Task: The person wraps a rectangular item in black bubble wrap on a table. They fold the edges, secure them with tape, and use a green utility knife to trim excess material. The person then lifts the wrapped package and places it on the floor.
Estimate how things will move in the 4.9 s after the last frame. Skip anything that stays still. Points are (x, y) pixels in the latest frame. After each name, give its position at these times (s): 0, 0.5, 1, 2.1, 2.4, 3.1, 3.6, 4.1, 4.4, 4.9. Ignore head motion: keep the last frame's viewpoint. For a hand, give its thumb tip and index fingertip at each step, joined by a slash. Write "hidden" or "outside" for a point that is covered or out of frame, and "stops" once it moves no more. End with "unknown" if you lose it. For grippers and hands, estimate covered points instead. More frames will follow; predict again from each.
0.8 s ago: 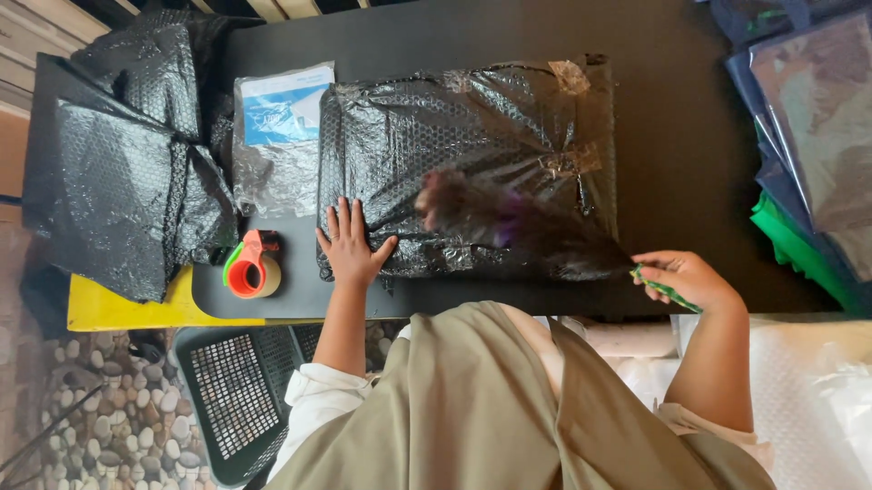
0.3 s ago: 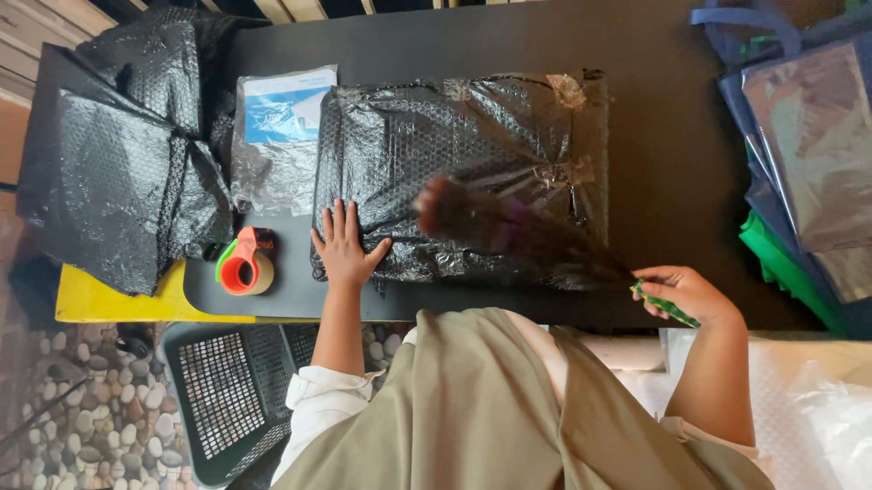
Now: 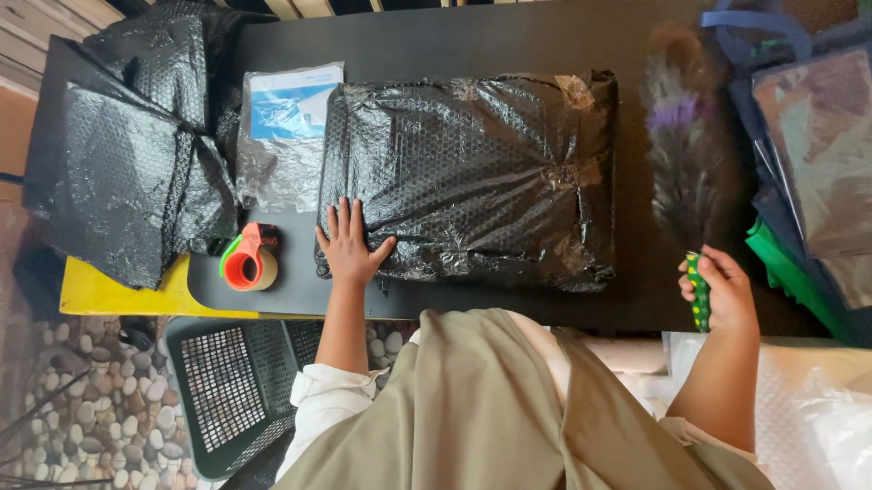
black bubble-wrapped rectangular package: (467, 180) (468, 178) (477, 183) (471, 134) (469, 163) stops
feather duster with green handle: (684, 166) (673, 167) (693, 192) (693, 192) (693, 192) (415, 237) (398, 192) (398, 157) (433, 111) (498, 151)
left hand: (394, 237)/(357, 200) (346, 233)/(316, 215) (327, 246)/(319, 242) (340, 198)/(322, 197) (329, 244)/(310, 230) (375, 250)/(338, 212) (381, 256)/(345, 213) (380, 255)/(341, 211) stops
right hand: (698, 259)/(704, 247) (675, 263)/(685, 262) (636, 252)/(620, 254) (583, 201)/(615, 186) (649, 269)/(699, 254) (508, 259)/(495, 238) (497, 233)/(489, 215) (481, 215)/(476, 196) (489, 187)/(488, 169) (574, 217)/(571, 201)

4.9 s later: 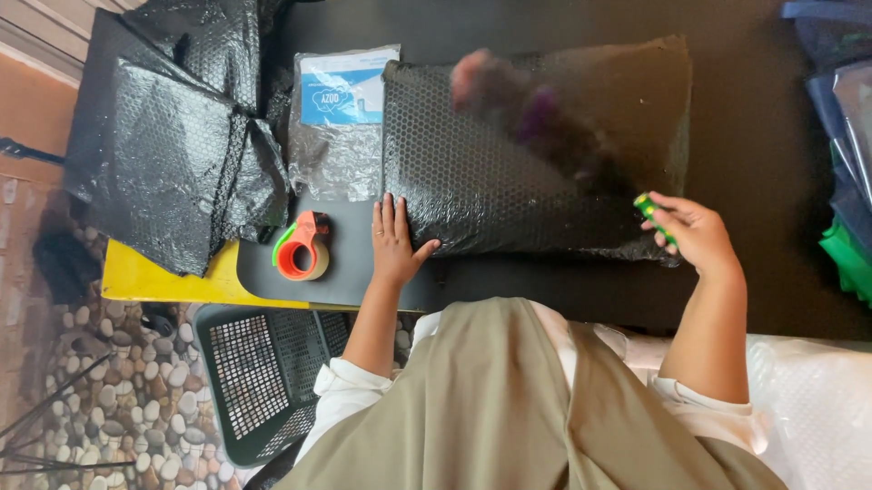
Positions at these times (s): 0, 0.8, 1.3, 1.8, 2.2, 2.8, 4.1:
black bubble-wrapped rectangular package: (531, 155) (531, 155) (531, 155) (531, 155) (531, 155) (531, 155) (442, 272)
feather duster with green handle: (565, 142) (635, 111) (661, 122) (698, 149) (591, 222) (600, 224) hidden
left hand: (437, 240)/(400, 200) (438, 242)/(400, 201) (439, 242)/(401, 202) (439, 239)/(401, 201) (441, 241)/(401, 202) (440, 241)/(398, 202) (374, 405)/(365, 398)
right hand: (655, 213)/(650, 196) (677, 208)/(680, 187) (686, 204)/(690, 185) (734, 254)/(735, 236) (702, 283)/(690, 264) (709, 279)/(698, 260) (624, 261)/(623, 226)

